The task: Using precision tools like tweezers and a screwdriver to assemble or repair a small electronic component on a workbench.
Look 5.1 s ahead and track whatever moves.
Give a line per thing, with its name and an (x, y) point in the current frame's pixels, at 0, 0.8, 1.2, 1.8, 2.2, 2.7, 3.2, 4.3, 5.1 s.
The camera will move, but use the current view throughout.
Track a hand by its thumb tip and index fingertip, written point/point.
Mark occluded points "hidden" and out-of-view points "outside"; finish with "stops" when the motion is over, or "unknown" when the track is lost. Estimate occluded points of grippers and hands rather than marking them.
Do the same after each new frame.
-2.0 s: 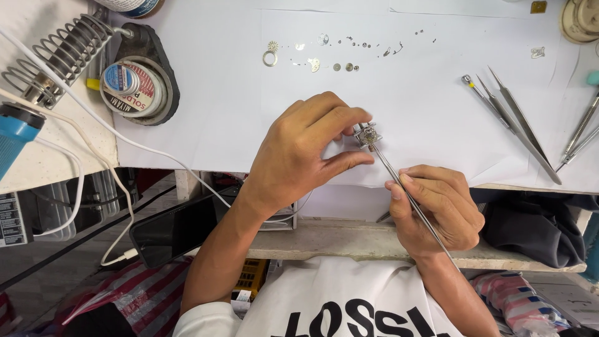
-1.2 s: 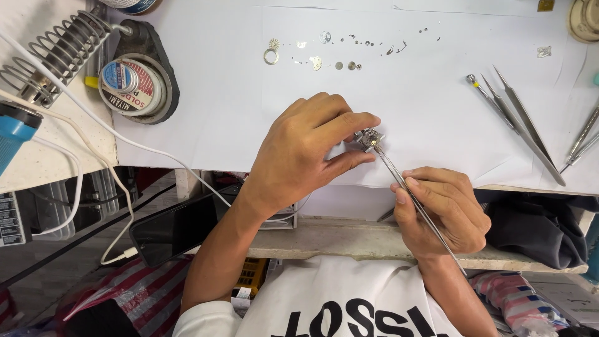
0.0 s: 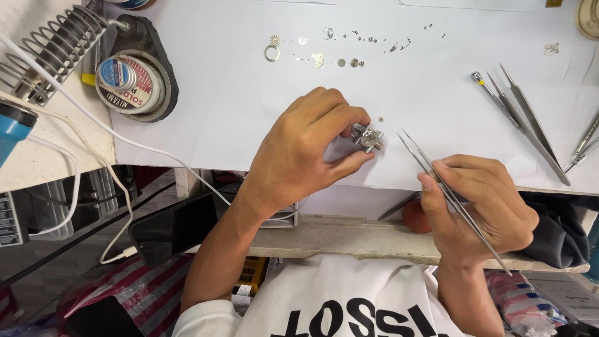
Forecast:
long steel tweezers: (454, 201) (433, 188) (428, 185) (427, 183) (431, 180) (435, 183) (484, 133) (481, 164) (469, 173)
tiny brass gear: (381, 119) (381, 119) (381, 119) (379, 113) (395, 106) stops
right hand: (426, 167)/(439, 172) (409, 157)/(421, 160) (406, 156)/(419, 158) (405, 152)/(415, 154) (416, 150)/(424, 153) (417, 154)/(430, 155) (437, 110)/(452, 102) (444, 132)/(454, 132) (436, 145)/(447, 141)

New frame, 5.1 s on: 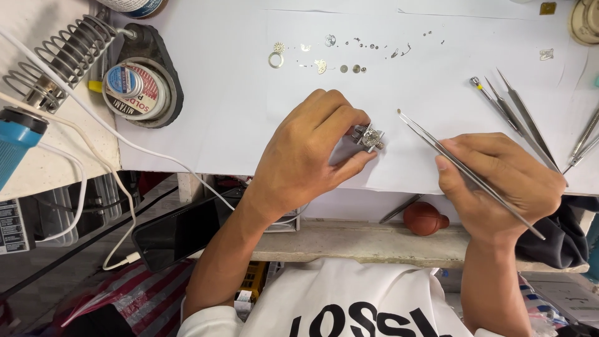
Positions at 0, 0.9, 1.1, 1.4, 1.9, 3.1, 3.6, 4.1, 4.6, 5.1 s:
long steel tweezers: (472, 175) (467, 173) (482, 177) (471, 174) (469, 174) (468, 173) (470, 197) (440, 203) stops
tiny brass gear: (399, 110) (399, 110) (399, 110) (399, 110) (399, 110) (402, 108) (396, 133) (375, 139) stops
right hand: (438, 148)/(450, 144) (434, 141)/(444, 141) (452, 147)/(463, 144) (443, 143)/(452, 142) (440, 142)/(449, 141) (440, 142)/(449, 141) (441, 175)/(451, 169) (418, 177)/(423, 176) stops

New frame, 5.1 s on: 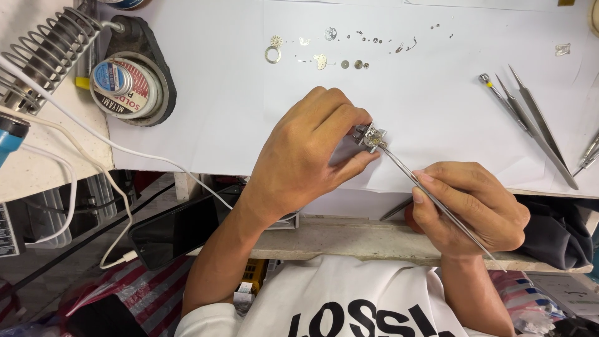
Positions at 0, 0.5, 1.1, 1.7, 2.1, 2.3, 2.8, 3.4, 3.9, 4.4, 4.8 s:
long steel tweezers: (443, 208) (441, 208) (441, 207) (445, 205) (454, 206) (456, 206) (450, 205) stops
left hand: (379, 146)/(361, 127) (377, 144)/(362, 129) (377, 144)/(361, 129) (377, 146)/(361, 129) (377, 153)/(374, 87) (366, 142)/(372, 92) (369, 140)/(374, 97) stops
right hand: (422, 178)/(425, 178) (419, 180)/(423, 177) (420, 179)/(424, 176) (424, 182)/(430, 177) (430, 183)/(438, 177) (430, 182)/(439, 177) (423, 177)/(431, 172) stops

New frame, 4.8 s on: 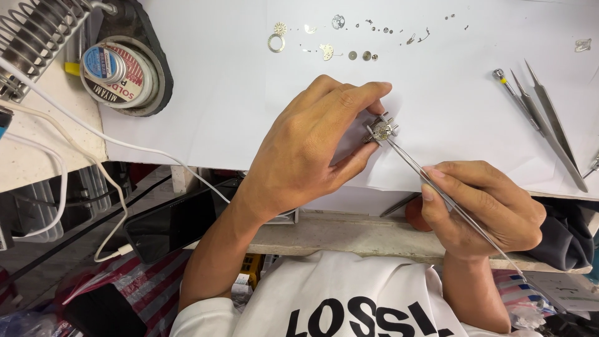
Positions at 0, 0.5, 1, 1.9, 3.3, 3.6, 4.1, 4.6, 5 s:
long steel tweezers: (455, 206) (456, 206) (453, 212) (438, 217) (436, 213) (435, 213) (433, 213) (434, 213) (438, 212)
left hand: (378, 136)/(384, 91) (386, 145)/(385, 97) (379, 142)/(389, 102) (396, 148)/(372, 128) (391, 148)/(380, 126) stops
right hand: (430, 174)/(437, 173) (433, 177)/(439, 176) (437, 192)/(445, 182) (421, 194)/(427, 188) (420, 192)/(426, 185) (418, 192)/(425, 185) (417, 191)/(424, 184) (418, 191)/(425, 184) (425, 192)/(430, 187)

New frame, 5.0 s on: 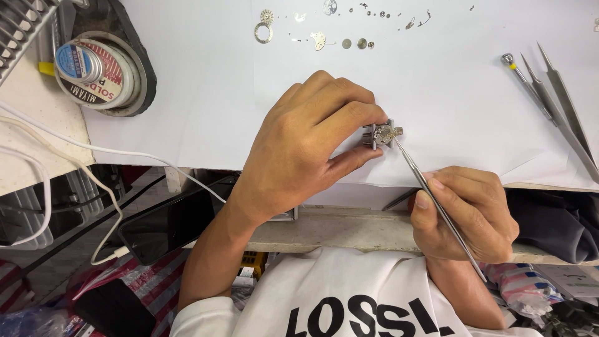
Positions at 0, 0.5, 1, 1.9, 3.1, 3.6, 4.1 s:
left hand: (389, 141)/(377, 123) (385, 141)/(378, 121) (380, 134)/(383, 103) (382, 130)/(382, 105) stops

